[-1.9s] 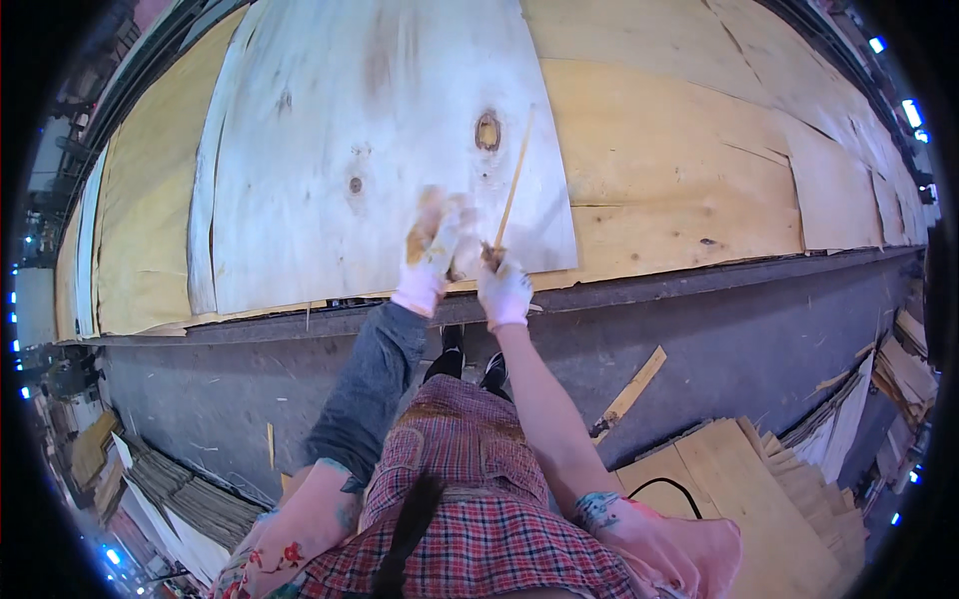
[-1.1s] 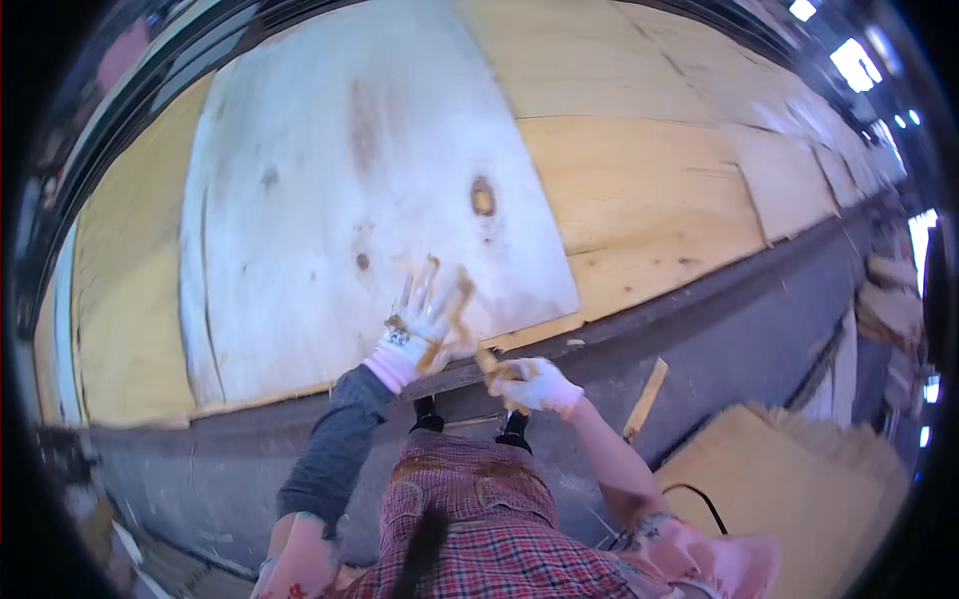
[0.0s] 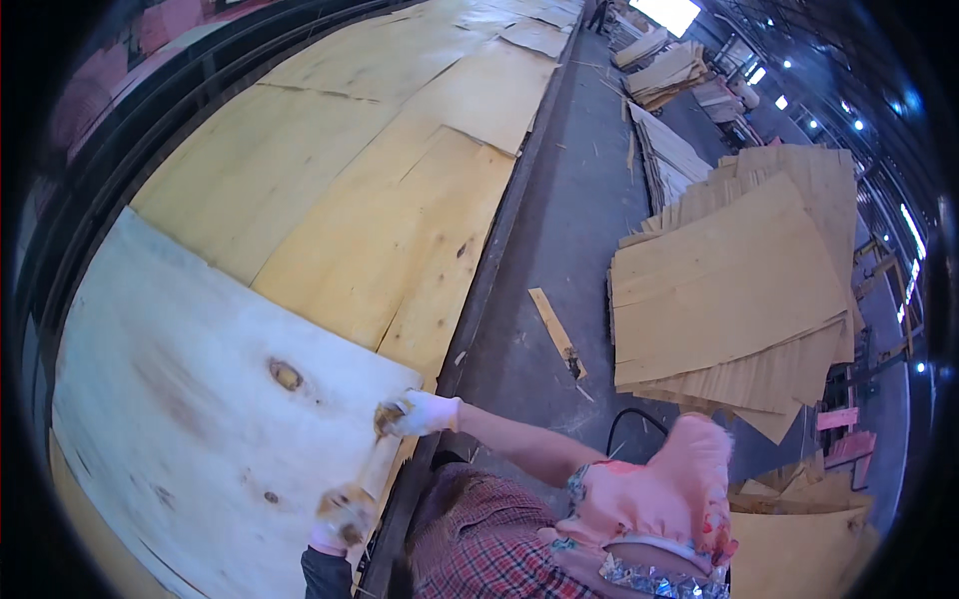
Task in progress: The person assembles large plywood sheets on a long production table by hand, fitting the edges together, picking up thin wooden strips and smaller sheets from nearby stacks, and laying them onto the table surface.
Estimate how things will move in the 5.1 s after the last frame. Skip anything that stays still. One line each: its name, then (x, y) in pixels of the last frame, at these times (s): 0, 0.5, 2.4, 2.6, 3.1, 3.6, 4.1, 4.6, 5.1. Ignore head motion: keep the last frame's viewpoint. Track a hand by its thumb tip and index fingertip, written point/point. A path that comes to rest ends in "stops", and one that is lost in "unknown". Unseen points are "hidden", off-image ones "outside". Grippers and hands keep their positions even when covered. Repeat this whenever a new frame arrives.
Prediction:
small glue-stained knife: (390, 415) (352, 462) (312, 349) (296, 389) (335, 394) (380, 461) outside outside outside
thin narrow veneer strip: (378, 461) (278, 462) (313, 442) (257, 435) (273, 420) (344, 584) outside outside outside
short veneer patch piece: hidden hidden (300, 360) (283, 394) (277, 397) (277, 397) hidden hidden hidden
left hand: (350, 495)/(358, 500) (246, 463)/(258, 462) (322, 452)/(317, 447) (269, 430)/(250, 419) (273, 390)/(248, 382) (340, 596)/(352, 577) outside outside outside
right hand: (392, 430)/(374, 420) (325, 446)/(326, 446) (322, 373)/(315, 355) (302, 389)/(306, 379) (296, 375)/(311, 382) (328, 469)/(352, 477) outside outside outside

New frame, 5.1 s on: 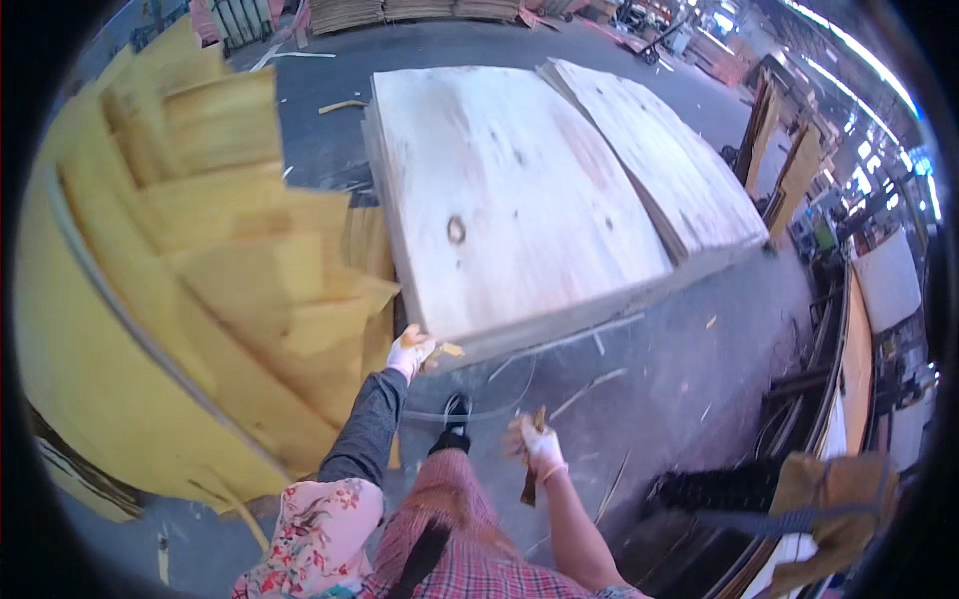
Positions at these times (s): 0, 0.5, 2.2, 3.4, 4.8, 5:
small glue-stained knife: (533, 457) (613, 273) (293, 586) outside outside outside
thin narrow veneer strip: (444, 349) (415, 309) outside hidden outside outside
large white veneer sheet with knot: (509, 202) (548, 181) hidden hidden hidden hidden
left hand: (436, 342)/(427, 332) (427, 309)/(399, 300) outside unknown
right hand: (525, 416)/(515, 424) (598, 265)/(600, 249) (239, 569)/(237, 565) unknown

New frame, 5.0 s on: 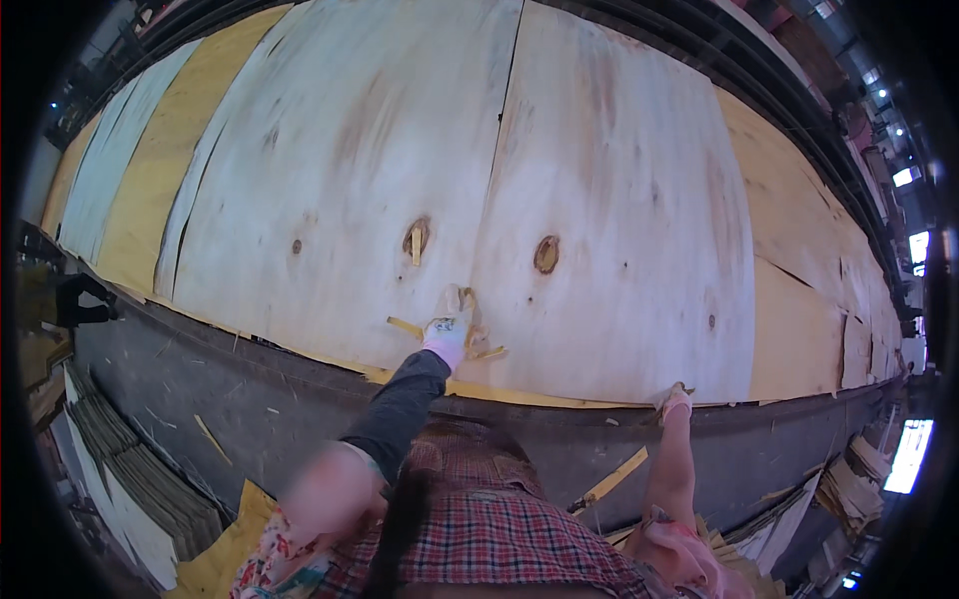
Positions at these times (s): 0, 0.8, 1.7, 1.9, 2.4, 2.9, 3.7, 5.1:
small glue-stained knife: (670, 401) (628, 332) (542, 328) (522, 325) (518, 428) (442, 573) (259, 544) outside
thin narrow veneer strip: (444, 341) (452, 342) (424, 272) (447, 234) (483, 163) (477, 567) hidden hidden
large white veneer sheet with knot: (622, 202) (611, 218) stops
short veneer patch piece: hidden hidden (547, 268) (531, 268) (536, 247) stops
left hand: (471, 337)/(461, 297) (485, 311)/(476, 280) (486, 253)/(465, 233) (514, 244)/(504, 206) (516, 209)/(513, 200) outside outside outside
right hand: (671, 404)/(671, 398) (623, 348)/(627, 329) (544, 285)/(542, 289) (532, 283)/(531, 292) (553, 392)/(538, 399) (444, 570)/(444, 564) (260, 566)/(268, 558) outside

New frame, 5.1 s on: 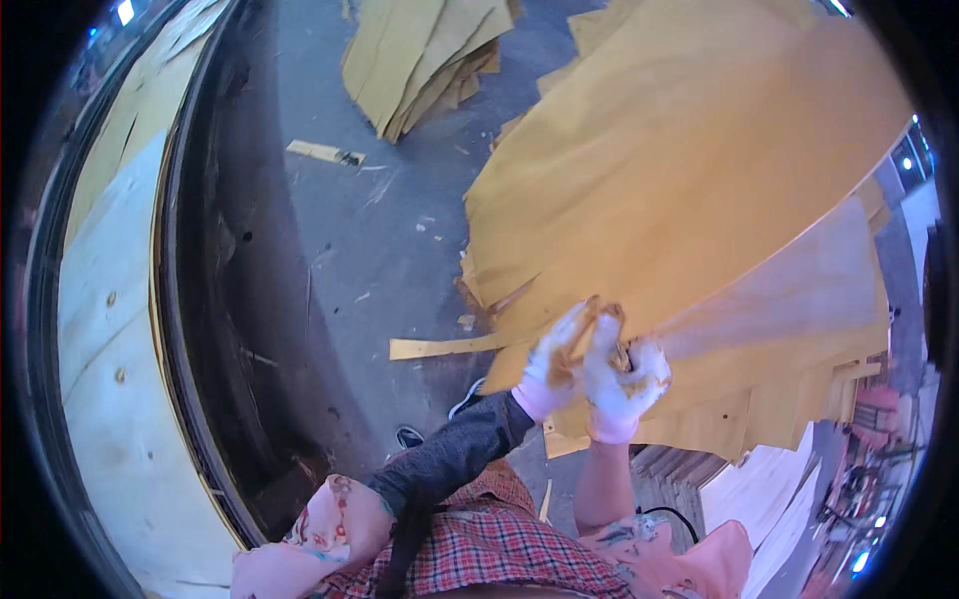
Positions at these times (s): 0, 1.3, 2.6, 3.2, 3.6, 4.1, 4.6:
small glue-stained knife: (622, 356) (49, 295) (143, 364) (127, 376) (141, 386) (155, 386) (312, 272)
yellow veneer sheet: (674, 180) hidden (104, 503) (113, 500) (117, 502) (87, 440) (62, 331)

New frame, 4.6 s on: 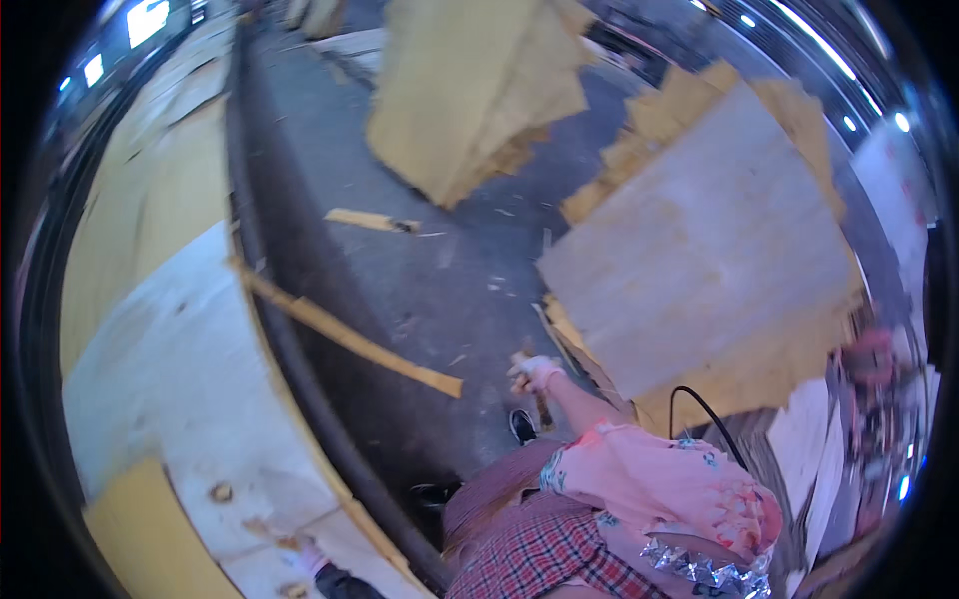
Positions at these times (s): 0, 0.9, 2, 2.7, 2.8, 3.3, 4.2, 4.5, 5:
small glue-stained knife: (536, 392) (684, 399) (786, 185) (355, 64) (289, 106) (274, 172) (238, 125) (247, 113) (239, 167)
pale split veneer sheet with glue stains: (697, 247) (743, 188) (621, 97) (283, 31) (221, 80) (156, 161) (144, 124) (148, 129) (128, 186)
left hand: (285, 539)/(262, 538) (621, 203)/(603, 180) (556, 22)/(557, 23) (151, 76)/(144, 64) (125, 178)/(125, 187) (194, 252)/(196, 260) (193, 258)/(195, 266) (224, 276)/(226, 282) (199, 262)/(201, 269)
right hand: (506, 370)/(503, 380) (702, 367)/(691, 372) (785, 158)/(789, 156) (341, 61)/(336, 68) (279, 93)/(277, 97) (256, 158)/(262, 174) (222, 114)/(223, 120) (232, 104)/(232, 109) (224, 162)/(224, 167)

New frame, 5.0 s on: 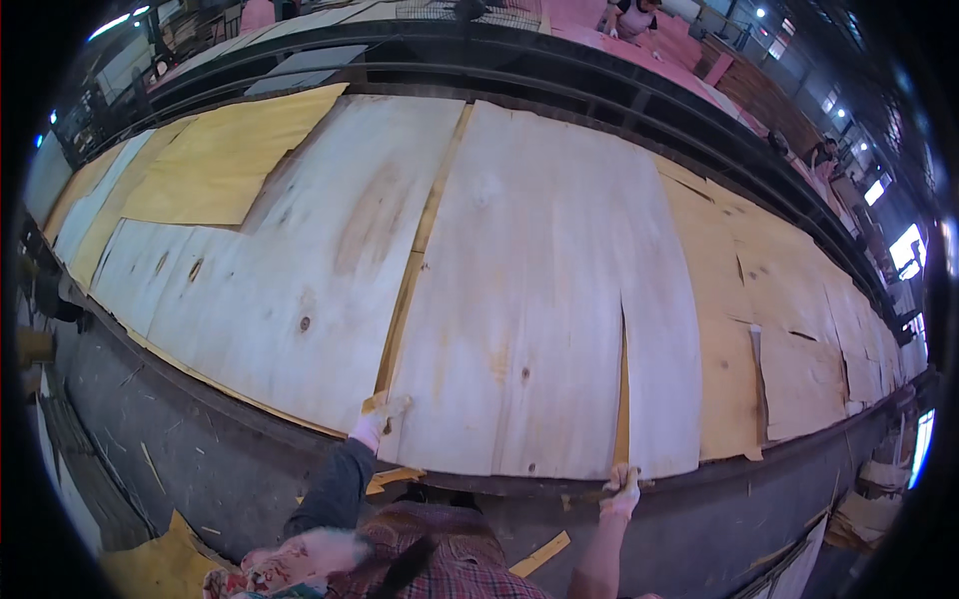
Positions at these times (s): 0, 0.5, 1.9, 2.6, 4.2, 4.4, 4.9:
small glue-stained knife: (607, 491) (593, 491) (294, 508) (225, 568) hidden hidden (181, 597)
pale split veneer sheet with glue stains: (547, 292) (507, 277) (350, 402) (350, 402) hidden hidden hidden
long yellow veneer strip: (393, 479) (393, 479) (270, 541) hidden hidden hidden hidden
left hand: (403, 398)/(405, 396) (397, 393)/(399, 393) (295, 542)/(248, 528) unknown
right hand: (633, 468)/(626, 465) (634, 458)/(626, 458) (282, 549)/(274, 541) (223, 583)/(229, 580) unknown

